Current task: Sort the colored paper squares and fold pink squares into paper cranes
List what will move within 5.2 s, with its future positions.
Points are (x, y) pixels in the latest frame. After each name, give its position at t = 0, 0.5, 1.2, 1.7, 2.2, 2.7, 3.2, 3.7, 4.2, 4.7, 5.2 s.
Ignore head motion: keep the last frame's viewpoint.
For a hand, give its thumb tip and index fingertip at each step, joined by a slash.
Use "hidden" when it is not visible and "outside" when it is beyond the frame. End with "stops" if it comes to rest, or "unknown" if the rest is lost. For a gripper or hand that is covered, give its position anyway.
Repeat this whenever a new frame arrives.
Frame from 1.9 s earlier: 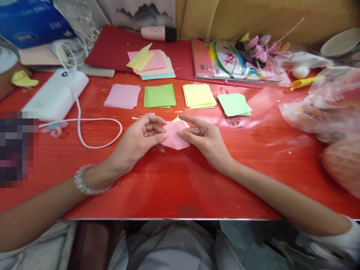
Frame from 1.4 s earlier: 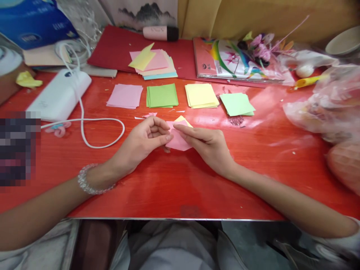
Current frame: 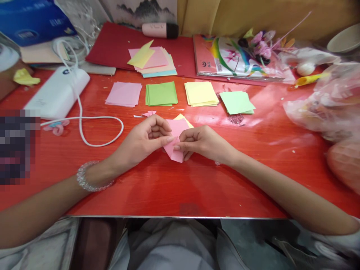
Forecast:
pink origami paper: (175, 149) (173, 158) (183, 140) (176, 133) (176, 138) (177, 141) (176, 146) (174, 146) (177, 139) (176, 144) (176, 145)
left hand: (176, 138)/(168, 133) (178, 144)/(174, 146) (175, 139)/(171, 145) (177, 136)/(167, 136) (173, 132)/(173, 127) (174, 132)/(170, 133) (177, 138)/(170, 137) (177, 137)/(173, 134) (175, 133)/(173, 137) (176, 137)/(171, 144) (177, 138)/(171, 144)
right hand: (171, 150)/(182, 150) (171, 155)/(176, 158) (183, 126)/(184, 134) (174, 139)/(178, 144) (181, 132)/(175, 128) (182, 133)/(175, 132) (177, 133)/(178, 140) (173, 136)/(180, 149) (181, 127)/(181, 140) (176, 136)/(176, 142) (175, 137)/(177, 142)

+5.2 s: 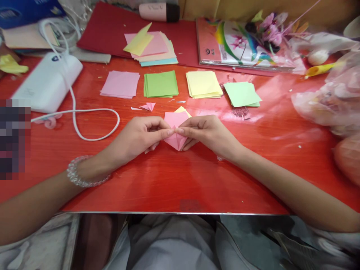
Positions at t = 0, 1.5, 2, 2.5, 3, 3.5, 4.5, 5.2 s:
pink origami paper: (177, 140) (176, 128) (177, 128) (175, 131) (176, 131) (175, 139) (173, 134) (168, 132)
left hand: (177, 131)/(171, 139) (176, 130)/(172, 129) (171, 126)/(174, 122) (174, 128)/(167, 117) (179, 136)/(175, 126) (174, 138)/(171, 141) (173, 132)/(167, 139) (171, 125)/(165, 132)
right hand: (176, 130)/(177, 136) (178, 127)/(177, 132) (186, 122)/(184, 121) (176, 134)/(185, 132) (176, 138)/(193, 131) (175, 139)/(180, 135) (176, 135)/(177, 142) (176, 135)/(179, 144)

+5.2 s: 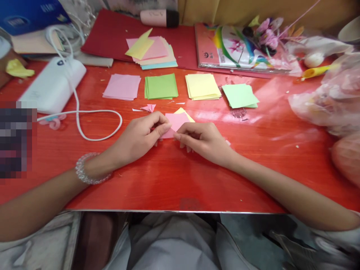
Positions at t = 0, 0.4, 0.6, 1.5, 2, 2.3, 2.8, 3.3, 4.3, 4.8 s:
pink origami paper: (168, 133) (174, 125) (175, 125) (177, 128) (176, 131) (177, 131) (179, 134) (176, 132) (174, 133) (173, 141)
left hand: (171, 125)/(166, 133) (171, 125)/(168, 122) (170, 126)/(171, 120) (173, 129)/(175, 125) (174, 131)/(176, 130) (173, 133)/(177, 133) (175, 136)/(178, 135) (174, 137)/(177, 139) (176, 135)/(170, 141) (174, 133)/(168, 143)
right hand: (176, 135)/(178, 144) (181, 124)/(177, 123) (184, 124)/(177, 115) (185, 124)/(183, 122) (183, 127)/(181, 126) (179, 125)/(178, 128) (177, 128)/(177, 129) (176, 131)/(178, 130) (176, 132)/(179, 135) (173, 142)/(176, 145)

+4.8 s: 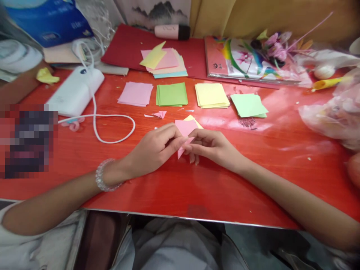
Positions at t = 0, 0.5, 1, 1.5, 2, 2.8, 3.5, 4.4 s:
pink origami paper: (183, 147) (183, 148) (186, 146) (183, 152) (188, 141) (189, 143) (185, 137) (183, 139)
left hand: (185, 139)/(178, 148) (189, 144)/(181, 152) (188, 142)/(178, 151) (190, 142)/(179, 152) (188, 147)/(202, 132) (188, 146)/(201, 140) (182, 133)/(184, 135) (186, 134)/(180, 142)
right hand: (185, 148)/(186, 151) (181, 153)/(185, 159) (183, 150)/(191, 157) (183, 159)/(178, 161) (189, 144)/(193, 160) (189, 150)/(192, 165) (184, 142)/(185, 137) (186, 140)/(187, 154)

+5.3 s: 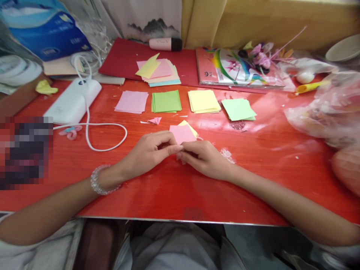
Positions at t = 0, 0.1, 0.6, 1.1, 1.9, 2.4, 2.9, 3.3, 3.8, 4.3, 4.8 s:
pink origami paper: (178, 151) (178, 151) (179, 146) (179, 141) (154, 110) (143, 120) stops
pink paper square: (182, 133) (182, 133) (182, 133) (182, 133) (182, 133) (182, 133) (180, 135) (179, 133) (179, 140) (178, 135) (178, 124)
left hand: (182, 147)/(176, 154) (182, 147)/(174, 155) (181, 149)/(170, 155) (174, 133)/(162, 146) (151, 109)/(147, 113) (145, 107)/(142, 108) (171, 141)/(177, 132) (162, 133)/(173, 124) (176, 147)/(177, 144) (177, 141)/(173, 136) (171, 131)/(170, 128)
right hand: (179, 154)/(182, 161) (177, 155)/(181, 162) (180, 154)/(186, 165) (183, 145)/(190, 156) (180, 147)/(180, 156) (180, 147)/(180, 156) (198, 123)/(195, 132) (187, 132)/(183, 148) (187, 134)/(177, 132) (181, 144)/(177, 134) (182, 136)/(174, 131)

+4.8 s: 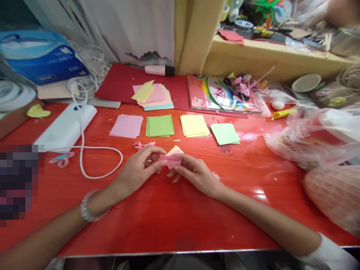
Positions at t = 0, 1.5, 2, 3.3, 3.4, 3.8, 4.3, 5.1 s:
pink paper square: (171, 160) (191, 146) (187, 150) (187, 154) (187, 154) (187, 154) (187, 156) (178, 168)
left hand: (165, 162)/(164, 156) (188, 148)/(183, 141) (185, 151)/(183, 146) (186, 153)/(184, 150) (186, 154)/(183, 149) (185, 154)/(183, 150) (186, 154)/(184, 152) (188, 161)/(183, 164)
right hand: (175, 168)/(168, 162) (197, 148)/(190, 146) (192, 152)/(188, 146) (192, 152)/(187, 151) (192, 152)/(186, 151) (191, 152)/(185, 152) (192, 152)/(186, 154) (185, 165)/(181, 167)

